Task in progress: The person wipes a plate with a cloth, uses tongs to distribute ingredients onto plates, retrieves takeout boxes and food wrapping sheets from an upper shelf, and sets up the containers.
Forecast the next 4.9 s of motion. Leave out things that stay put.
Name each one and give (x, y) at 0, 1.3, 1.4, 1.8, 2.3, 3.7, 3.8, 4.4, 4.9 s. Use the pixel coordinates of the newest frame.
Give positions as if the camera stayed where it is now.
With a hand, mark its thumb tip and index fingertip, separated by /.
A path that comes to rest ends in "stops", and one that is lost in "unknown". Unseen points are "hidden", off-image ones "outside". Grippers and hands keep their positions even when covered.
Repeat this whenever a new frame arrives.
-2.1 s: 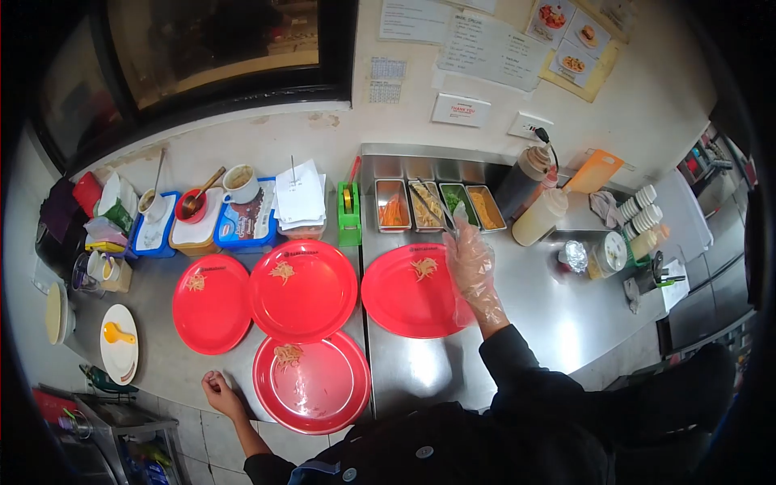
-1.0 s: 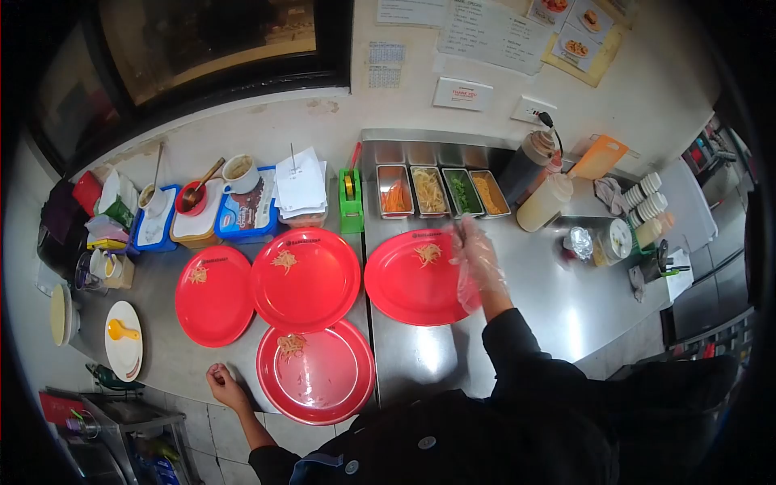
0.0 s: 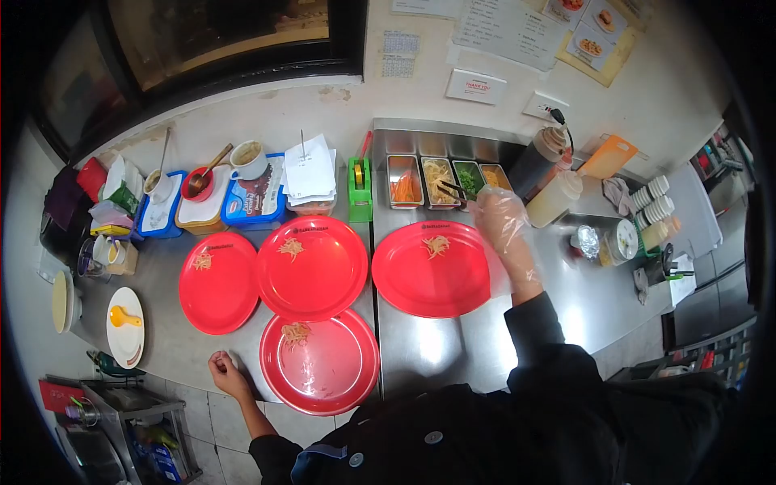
black metal tongs: (453, 190) (447, 178) (450, 184) (444, 173) (446, 170) (459, 163) (458, 168) (457, 181) (459, 178)
right hand: (472, 203)/(484, 204) (466, 181)/(476, 187) (467, 182)/(477, 186) (458, 172)/(468, 177) (464, 173)/(471, 175) (473, 173)/(480, 178) (475, 174)/(483, 179) (476, 184)/(481, 187) (477, 177)/(480, 180)

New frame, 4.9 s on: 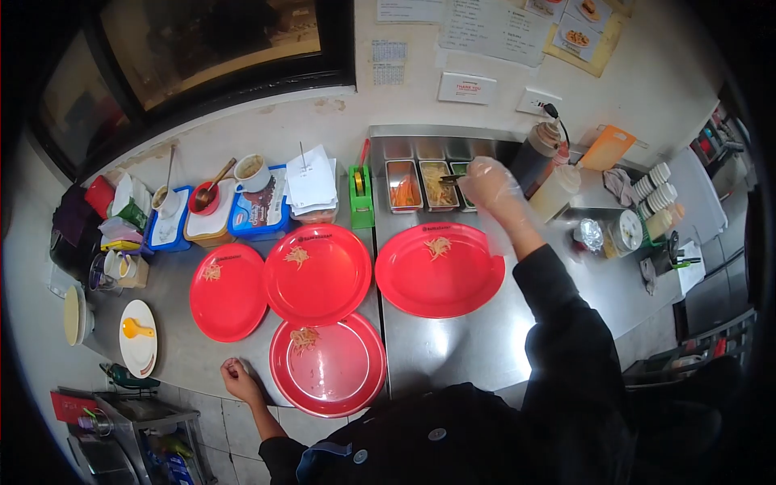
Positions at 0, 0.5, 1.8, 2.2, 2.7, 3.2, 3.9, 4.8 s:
black metal tongs: (452, 179) (442, 181) (433, 198) (433, 198) hidden hidden hidden hidden
left hand: (234, 361)/(234, 360) (234, 359)/(233, 360) (242, 370)/(238, 368) (294, 460)/(282, 463) (275, 477)/(281, 478) (255, 476)/(258, 477) (84, 381)/(87, 383) unknown
right hand: (471, 177)/(474, 180) (452, 193)/(461, 197) (454, 290)/(457, 275) (379, 343)/(375, 327) (210, 455)/(205, 444) (158, 466)/(144, 450) (64, 369)/(64, 352) unknown

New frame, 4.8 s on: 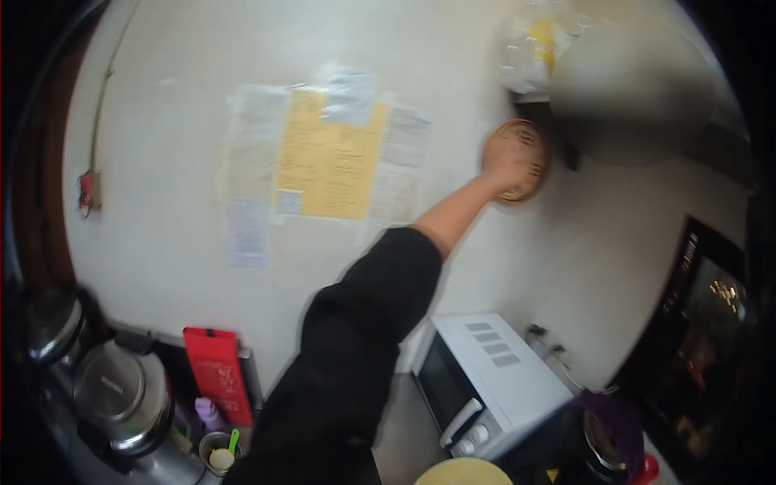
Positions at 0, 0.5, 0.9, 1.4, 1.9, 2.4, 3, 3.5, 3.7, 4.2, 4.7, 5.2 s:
yellow-printed plastic bag of takeout boxes: (536, 48) (530, 54) (526, 58) (521, 64) (477, 138) (512, 299) (483, 309) (477, 304) (474, 293) (477, 296) (486, 305) (479, 301)

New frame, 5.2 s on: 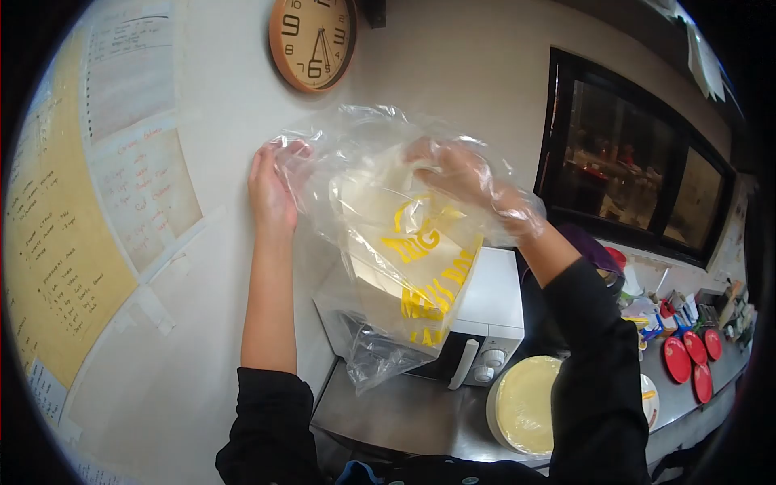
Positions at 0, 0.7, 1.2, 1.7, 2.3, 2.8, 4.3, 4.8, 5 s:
yellow-printed plastic bag of takeout boxes: (398, 249) (425, 231) (388, 280) (371, 299) (304, 39) outside hidden hidden hidden
white paper meal box: hidden (485, 62) (629, 134) (534, 244) (643, 78) (647, 224) hidden (601, 442) hidden
left hand: (267, 144)/(281, 139) (458, 355)/(412, 297) (413, 371)/(372, 343) (392, 362)/(360, 342) (356, 136)/(326, 123) unknown
right hand: (421, 171)/(406, 159) (540, 83)/(539, 83) (660, 221)/(665, 196) (552, 302)/(545, 302) (592, 155)/(561, 140) (604, 248)/(599, 243) unknown

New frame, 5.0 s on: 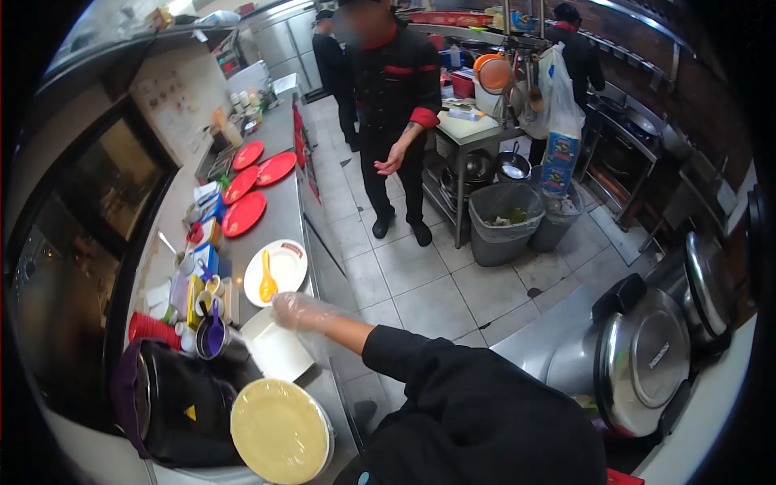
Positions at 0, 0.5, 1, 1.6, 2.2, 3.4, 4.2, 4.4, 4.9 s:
green-printed plastic bag of takeout boxes: hidden (248, 290) (272, 320) (161, 403) (140, 425) (133, 429) (125, 465) (132, 458) hidden
white paper spaghetti box: hidden hidden hidden hidden hidden hidden (176, 161) (127, 141) (183, 276)

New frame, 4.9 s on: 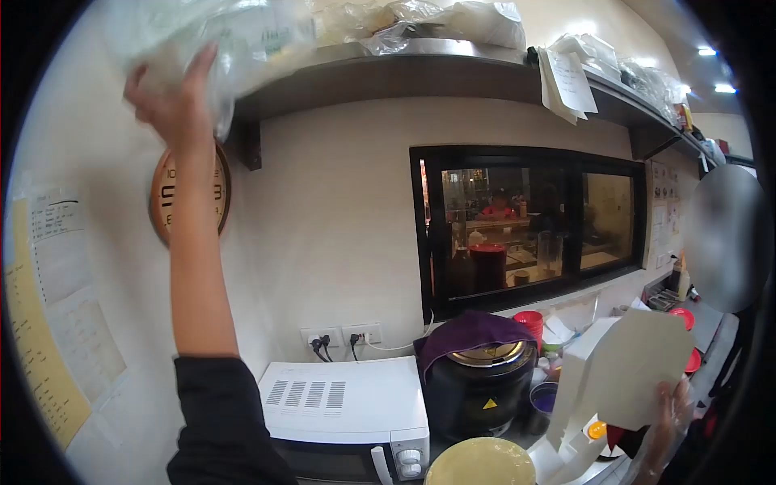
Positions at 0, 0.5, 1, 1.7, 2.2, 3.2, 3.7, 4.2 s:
white paper meal box: (564, 461) (564, 461) (564, 461) (567, 455) (582, 452) (626, 361) (611, 368) (611, 368)
green-printed plastic bag of takeout boxes: (212, 42) (330, 46) hidden hidden hidden hidden hidden hidden
white paper spaghetti box: (621, 373) (624, 451) hidden hidden hidden hidden (685, 381) (660, 376)
white plate with orange rice paddle: (600, 439) (600, 439) (600, 439) (600, 439) (600, 439) (600, 439) (631, 407) (550, 469)
left hand: (212, 47)/(143, 66) (296, 43)/(255, 35) (582, 347)/(612, 326) (601, 440)/(614, 437) (609, 425)/(612, 426) (626, 334)/(629, 326) (597, 396)/(594, 394) (544, 480)/(540, 482)
right hand: (664, 397)/(674, 383) (652, 458)/(663, 450) unknown

